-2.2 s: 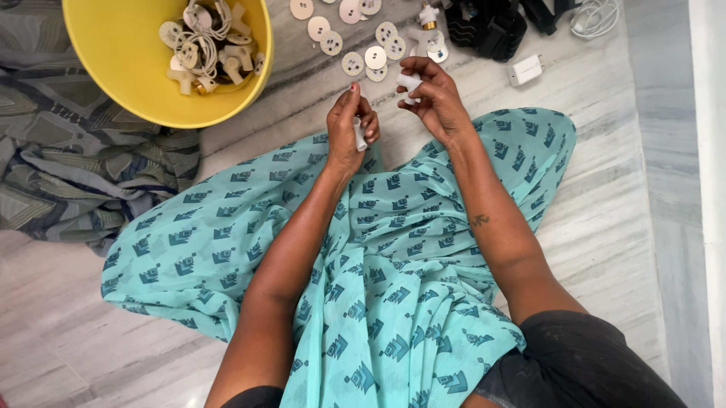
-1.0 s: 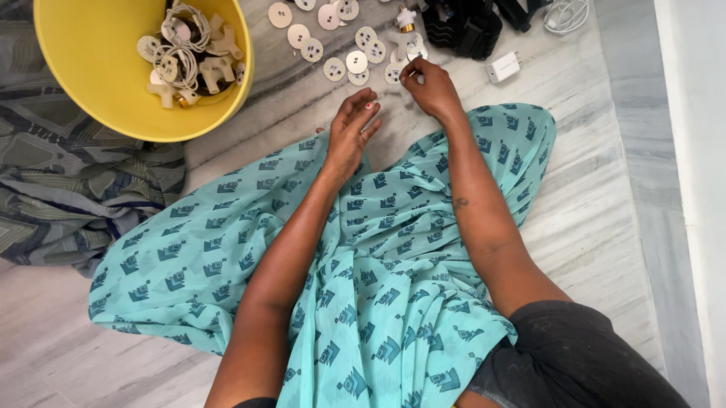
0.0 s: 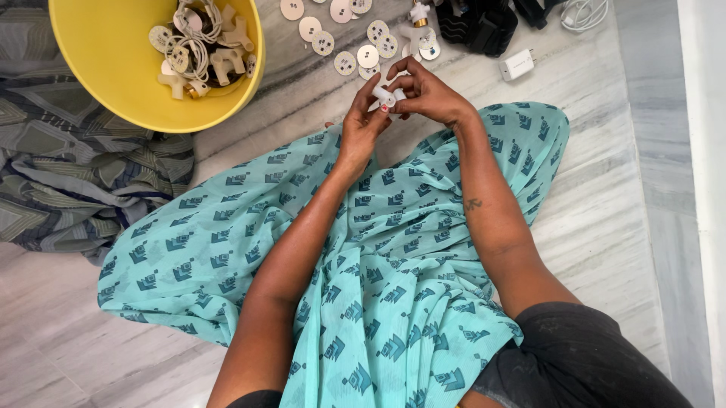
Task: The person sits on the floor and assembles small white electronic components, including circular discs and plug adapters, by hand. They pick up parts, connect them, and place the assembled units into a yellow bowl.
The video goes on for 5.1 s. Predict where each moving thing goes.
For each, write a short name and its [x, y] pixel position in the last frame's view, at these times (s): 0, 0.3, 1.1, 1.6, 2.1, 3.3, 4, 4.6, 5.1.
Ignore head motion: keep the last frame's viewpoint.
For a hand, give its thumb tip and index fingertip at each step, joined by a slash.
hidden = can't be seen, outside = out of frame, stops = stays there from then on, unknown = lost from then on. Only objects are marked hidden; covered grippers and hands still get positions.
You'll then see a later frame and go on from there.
white plastic connector with brass part: [386, 97] [373, 104] [376, 119] [378, 119] [381, 112] [257, 55] hidden hidden hidden
translucent white T-shaped piece: [413, 36] [413, 36] [415, 35] [419, 95] [420, 93] [424, 89] [389, 94] stops
left hand: [386, 108]/[376, 76] [367, 101]/[367, 93] [362, 93]/[379, 104] [367, 96]/[380, 103] [371, 98]/[380, 96] [249, 66]/[252, 60] [390, 111]/[373, 76] [390, 116]/[375, 81] [376, 101]/[377, 78]
right hand: [391, 109]/[389, 77] [390, 93]/[393, 63] [410, 46]/[428, 48] [425, 106]/[433, 85] [421, 32]/[420, 3] [413, 106]/[423, 82] [396, 85]/[390, 74] [394, 90]/[394, 97] [413, 81]/[407, 59]

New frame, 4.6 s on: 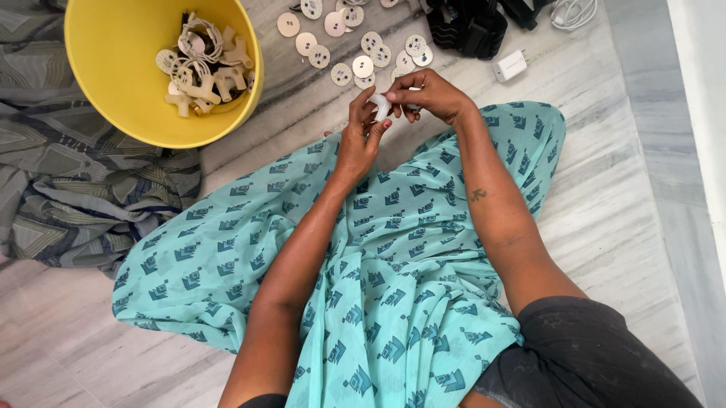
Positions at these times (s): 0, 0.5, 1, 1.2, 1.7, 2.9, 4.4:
translucent white T-shaped piece: [381, 107] [382, 106] [380, 107] [369, 106] [361, 113] [370, 126] hidden
translucent white T-shaped piece: hidden hidden hidden [441, 93] [401, 82] [382, 103] [385, 71]
left hand: [387, 122]/[370, 89] [372, 109]/[372, 86] [368, 106]/[372, 90] [355, 100]/[366, 93] [360, 99]/[358, 102] [358, 101]/[380, 101] [209, 86]/[165, 69]
right hand: [389, 97]/[390, 104] [406, 88]/[399, 67] [434, 61]/[434, 55] [442, 83]/[467, 74] [403, 101]/[404, 67] [393, 110]/[394, 93] [396, 75]/[398, 72]

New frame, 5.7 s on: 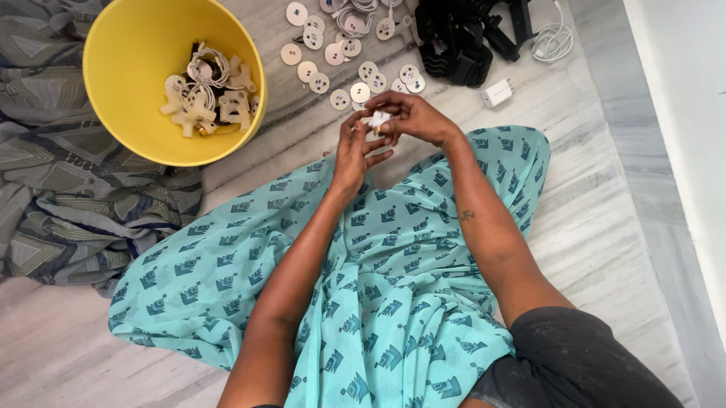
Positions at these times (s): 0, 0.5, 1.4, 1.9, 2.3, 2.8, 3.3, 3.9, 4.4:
white plug adapter with gold collar: [378, 121] [366, 142] [365, 144] [363, 138] [359, 138] [355, 135] [363, 138] [360, 135] [363, 126]
translucent white T-shaped piece: hidden hidden [410, 94] [372, 121] [375, 121] [371, 118] [369, 116] [398, 113] [391, 122]
black strap harness: [456, 48] [472, 41] [484, 54] stops
left hand: [358, 126]/[366, 117] [361, 125]/[369, 125] [354, 124]/[369, 122] [373, 133]/[368, 114] [373, 133]/[369, 117] [370, 132]/[364, 118] [356, 124]/[361, 111] [351, 130]/[359, 112] [349, 125]/[358, 110]
right hand: [383, 127]/[369, 104] [457, 66]/[478, 39] [416, 99]/[411, 84] [382, 122]/[380, 105] [381, 120]/[378, 105] [379, 122]/[380, 117] [378, 125]/[378, 118] [399, 88]/[390, 103] [372, 137]/[368, 120]

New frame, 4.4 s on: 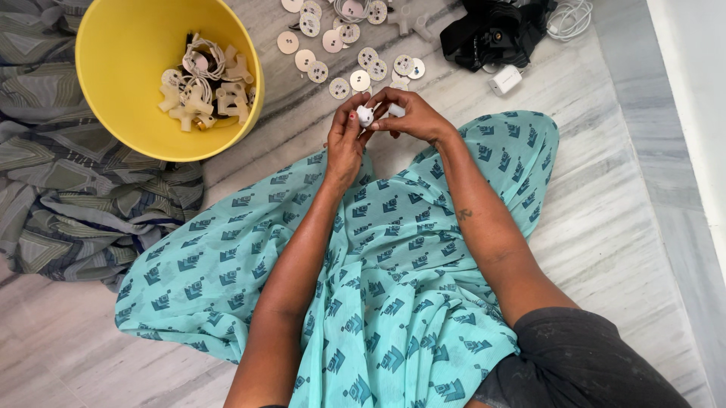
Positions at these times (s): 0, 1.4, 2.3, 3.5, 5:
white plug adapter with gold collar: [365, 116] [377, 101] [374, 103] stops
left hand: [350, 115]/[360, 100] [362, 114]/[363, 94] [362, 117]/[356, 102] [360, 114]/[360, 114] [373, 124]/[360, 104]
right hand: [374, 127]/[370, 109] [381, 109]/[380, 91] [370, 120]/[371, 96] [367, 120]/[366, 92] [384, 120]/[371, 98]

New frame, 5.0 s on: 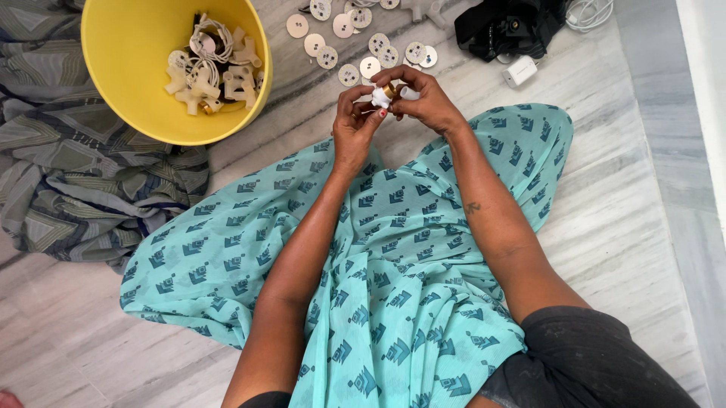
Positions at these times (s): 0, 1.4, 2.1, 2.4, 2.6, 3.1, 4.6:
white plug adapter with gold collar: [383, 95] [379, 103] [378, 102] [375, 104] [376, 104] [374, 105] [369, 100]
translucent white T-shaped piece: [408, 94] [418, 78] [404, 81] [395, 96] [400, 85] [404, 89] [389, 118]
left hand: [383, 113]/[371, 92] [387, 114]/[373, 92] [385, 113]/[374, 91] [385, 114]/[375, 90] [379, 117]/[378, 91] [379, 115]/[376, 92] [359, 97]/[362, 97]
right hand: [394, 109]/[381, 86] [414, 93]/[413, 71] [414, 75]/[408, 71] [411, 78]/[405, 71] [423, 90]/[415, 73] [416, 95]/[409, 83] [377, 95]/[375, 101]

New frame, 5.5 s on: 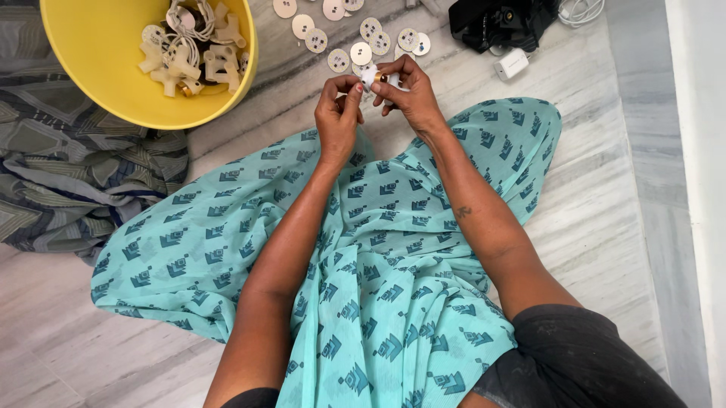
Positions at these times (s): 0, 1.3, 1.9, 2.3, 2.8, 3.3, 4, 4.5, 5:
white plug adapter with gold collar: [372, 78] [372, 84] [360, 83] [367, 86] [371, 95] stops
translucent white T-shaped piece: [392, 82] [391, 84] [427, 65] stops
coiled white cable: [580, 10] [580, 10] [580, 10] outside [479, 36] [404, 94] [399, 106] [401, 98] [407, 85]
left hand: [358, 87]/[355, 85] [367, 94]/[364, 75] [361, 95]/[350, 76] [369, 97]/[359, 80] [380, 109]/[366, 83] [376, 106]/[371, 79] [386, 108]/[370, 82] [389, 109]/[378, 80] [383, 104]/[370, 80]
right hand: [374, 86]/[384, 76] [370, 89]/[373, 77] [458, 5]/outside outside [475, 25]/[474, 19] [395, 90]/[391, 80] [391, 90]/[391, 82] [395, 88]/[394, 77] [432, 339]/[440, 350]

